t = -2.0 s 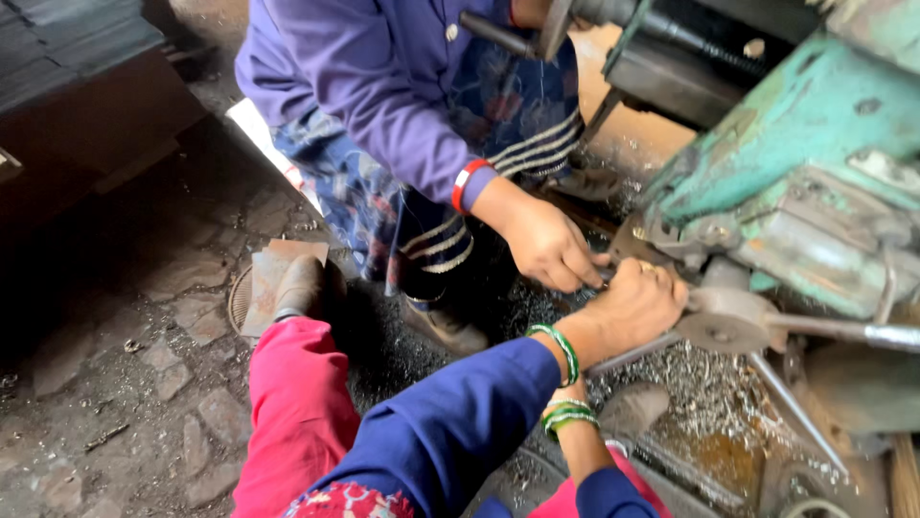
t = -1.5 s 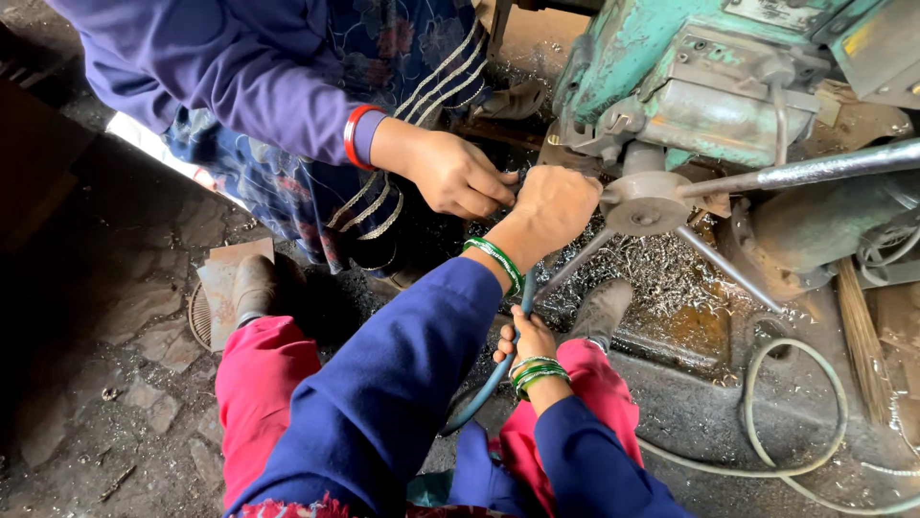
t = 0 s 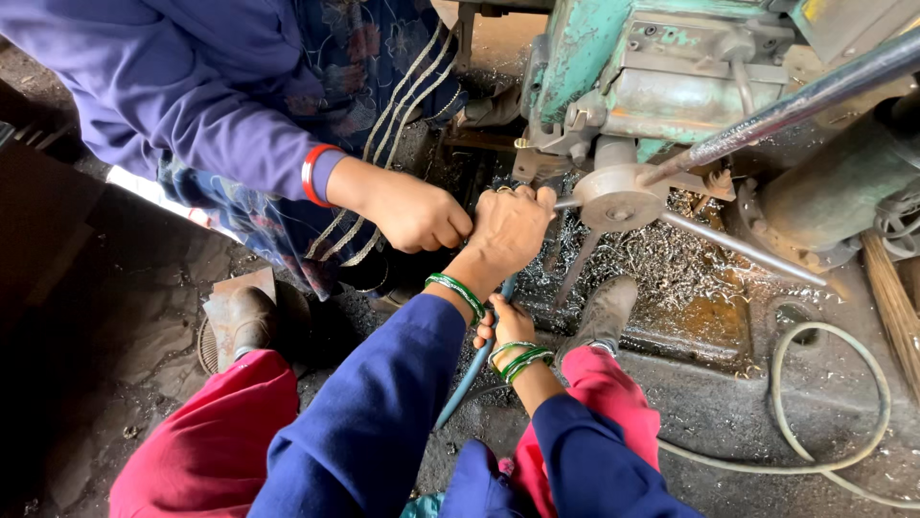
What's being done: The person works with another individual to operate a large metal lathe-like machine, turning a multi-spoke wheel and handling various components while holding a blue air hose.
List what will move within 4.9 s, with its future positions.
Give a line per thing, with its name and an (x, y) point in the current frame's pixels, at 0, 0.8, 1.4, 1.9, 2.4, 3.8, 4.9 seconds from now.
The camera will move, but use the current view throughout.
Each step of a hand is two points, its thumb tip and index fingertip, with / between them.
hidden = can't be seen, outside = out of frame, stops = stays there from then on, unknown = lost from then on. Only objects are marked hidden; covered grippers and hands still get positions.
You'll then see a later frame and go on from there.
left hand: (546, 212)/(536, 207) (534, 213)/(535, 208) (534, 210)/(533, 205) (533, 212)/(533, 208) (535, 210)/(534, 207) (568, 197)/(560, 190) (581, 197)/(566, 188)
right hand: (497, 295)/(492, 303) (497, 296)/(493, 303) (495, 298)/(492, 304) (496, 299)/(494, 305) (497, 298)/(495, 304) (502, 301)/(494, 308) (493, 272)/(482, 282)

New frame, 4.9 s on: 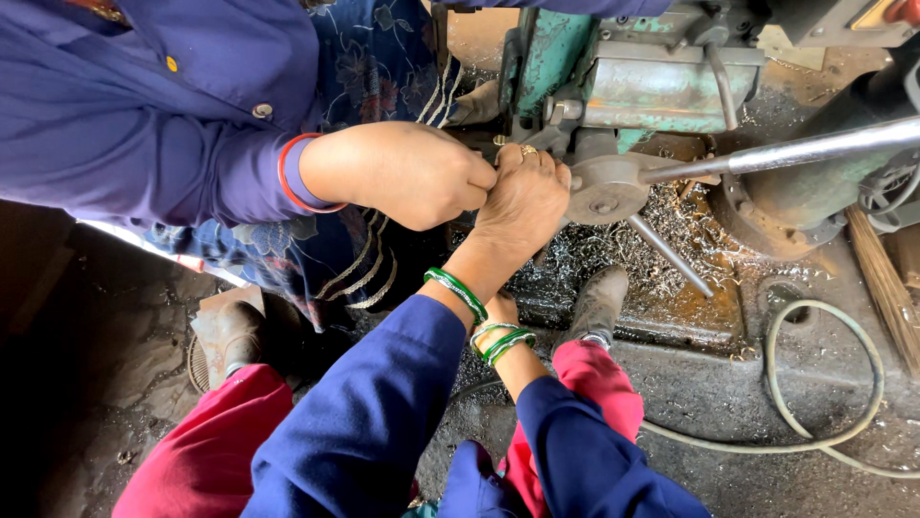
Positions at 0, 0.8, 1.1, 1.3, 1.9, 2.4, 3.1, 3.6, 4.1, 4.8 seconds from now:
metal multi-spoke feed wheel: (605, 196) (604, 194) (602, 194) (602, 193) (607, 182) (621, 170) (610, 174) (605, 181) (607, 183) (597, 182)
left hand: (561, 187)/(545, 179) (552, 189)/(543, 180) (550, 189)/(541, 179) (548, 188)/(539, 179) (555, 180)/(550, 179) (574, 165)/(577, 160) (559, 177)/(560, 172) (556, 182)/(551, 174) (520, 217)/(521, 205) (502, 211)/(509, 195)
right hand: (480, 267)/(470, 278) (480, 270)/(469, 278) (480, 272)/(468, 276) (481, 272)/(469, 275) (478, 276)/(469, 280) (461, 282)/(452, 287) (468, 272)/(461, 277) (477, 272)/(469, 277) (485, 275)/(477, 281) (477, 283)/(474, 296)

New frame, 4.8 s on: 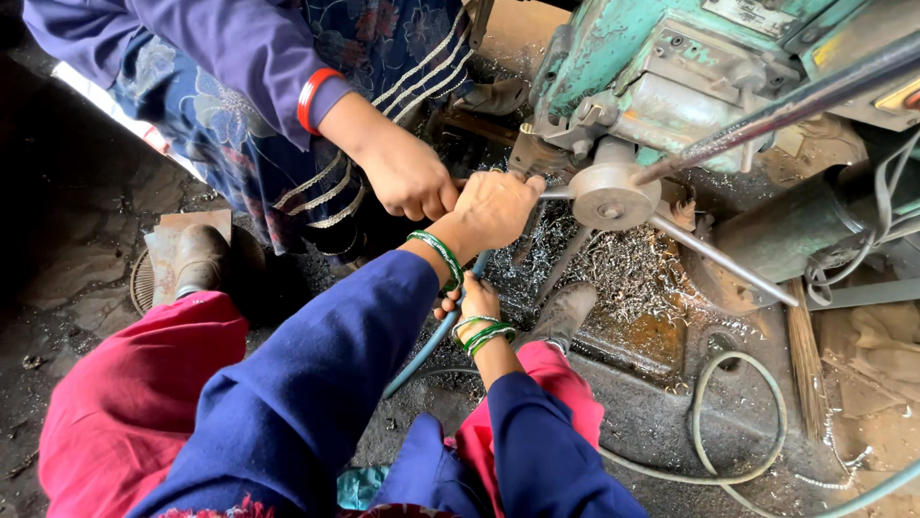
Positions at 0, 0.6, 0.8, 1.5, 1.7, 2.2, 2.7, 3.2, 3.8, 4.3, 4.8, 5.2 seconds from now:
metal multi-spoke feed wheel: (614, 200) (614, 198) (615, 197) (611, 197) (611, 198) (614, 199) (614, 198) (607, 199) (608, 203) (602, 200) (594, 191) (605, 192)
blue air hose: (441, 329) (443, 329) (443, 326) (445, 332) (445, 333) (447, 332) (444, 334) (447, 326) hidden hidden hidden (414, 360)
left hand: (517, 204)/(528, 191) (534, 198)/(528, 190) (536, 198)/(525, 192) (539, 197)/(522, 189) (540, 201)/(520, 194) (543, 201)/(522, 195) (542, 201)/(522, 193) (529, 193)/(528, 183) (547, 199)/(560, 153) (550, 196)/(559, 159) (556, 181)/(557, 160) (566, 176)/(568, 158)
right hand: (466, 269)/(460, 281) (470, 268)/(460, 280) (471, 269)/(461, 281) (471, 273)/(462, 285) (470, 272)/(460, 285) (472, 274)/(462, 286) (472, 274)/(462, 288) (466, 274)/(461, 283) (463, 254)/(456, 258) (454, 250)/(445, 255) (441, 253)/(431, 257) (438, 270)/(431, 276)

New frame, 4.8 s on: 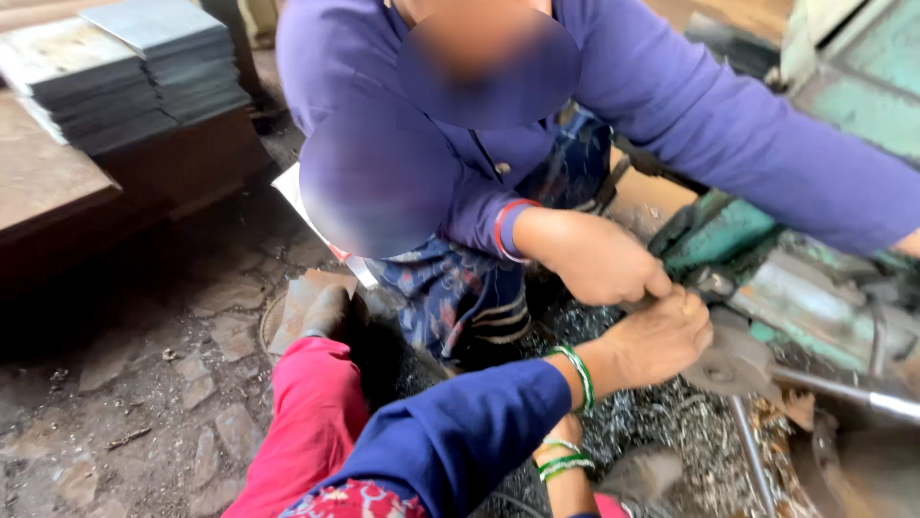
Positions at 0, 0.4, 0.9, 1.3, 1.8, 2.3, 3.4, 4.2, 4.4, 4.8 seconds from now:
metal multi-spoke feed wheel: (723, 364) (733, 368) (749, 382) (750, 388) (747, 387) (748, 387) (739, 380) stops
blue air hose: hidden (491, 478) (512, 501) (542, 508) (558, 513) outside stops
left hand: (684, 345)/(688, 327) (694, 342)/(698, 328) (700, 354)/(712, 329) (686, 356)/(709, 331) (694, 355)/(698, 334) (715, 356)/(682, 342) (693, 347)/(678, 334) (685, 343)/(671, 334) (680, 337)/(673, 335) (682, 335)/(678, 332)
right hand: (544, 378)/(532, 378) (535, 393)/(527, 397) (539, 437)/(532, 444) (581, 444)/(575, 452) (589, 452)/(582, 459) (589, 456)/(583, 464) (594, 463)/(587, 473) (595, 457)/(588, 465) stops

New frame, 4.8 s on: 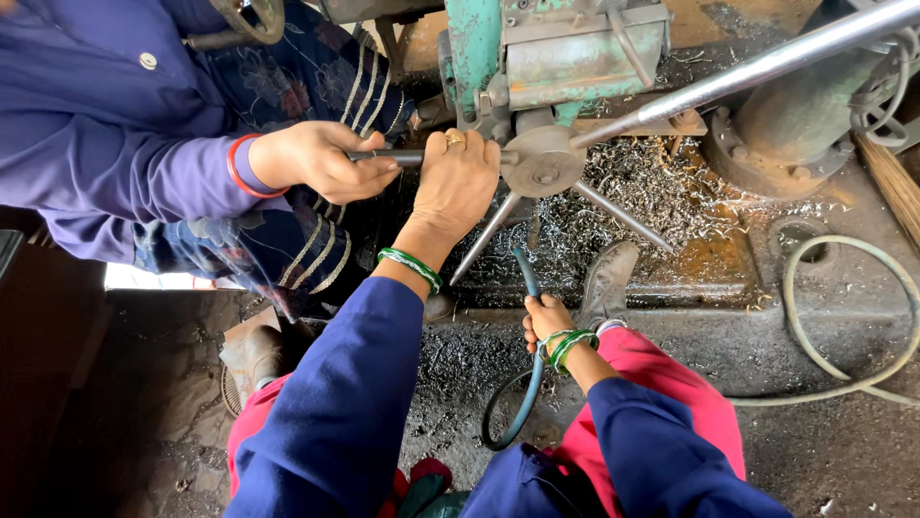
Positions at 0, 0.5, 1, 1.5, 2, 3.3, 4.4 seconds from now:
blue air hose: (538, 368) (538, 368) (538, 367) (541, 362) (542, 359) (551, 356) (550, 352)
left hand: (481, 163)/(477, 163) (495, 155)/(486, 152) (484, 187)/(466, 180) (481, 184)/(467, 179) (493, 181)/(473, 174) (477, 168)/(472, 166) (476, 171)/(473, 169)
right hand: (526, 297)/(528, 309) (526, 296)/(529, 308) (525, 297)/(527, 309) (533, 293)/(532, 303) (532, 291)/(531, 301) (539, 289)/(539, 300) (537, 283)/(538, 292)

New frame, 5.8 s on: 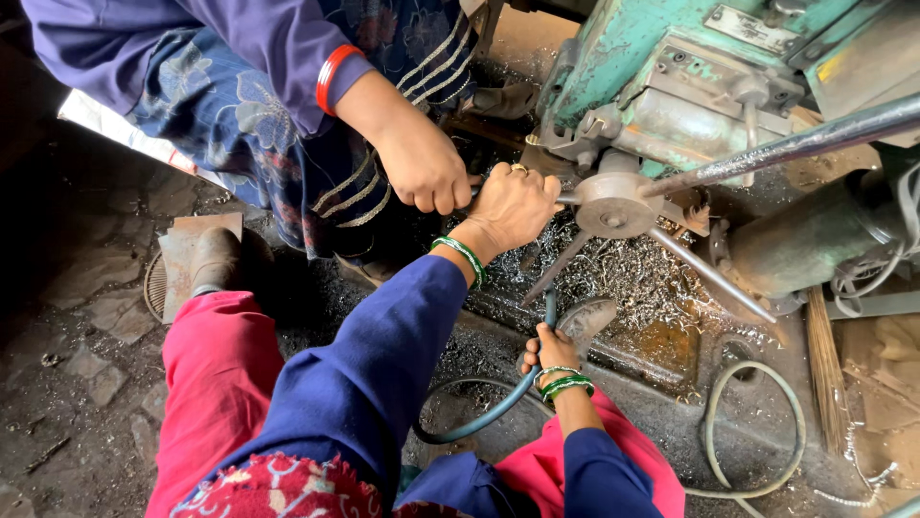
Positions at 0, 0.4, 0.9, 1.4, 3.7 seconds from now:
blue air hose: (525, 384) (525, 388) (504, 393) (448, 372) (476, 370)
left hand: (560, 211)/(538, 200) (561, 210)/(539, 201) (556, 206)/(540, 197) (582, 193)/(570, 181) unknown
right hand: (541, 324)/(540, 332) (545, 329)/(543, 337) (525, 341)/(523, 349) (459, 309)/(455, 317) (496, 310)/(491, 319)

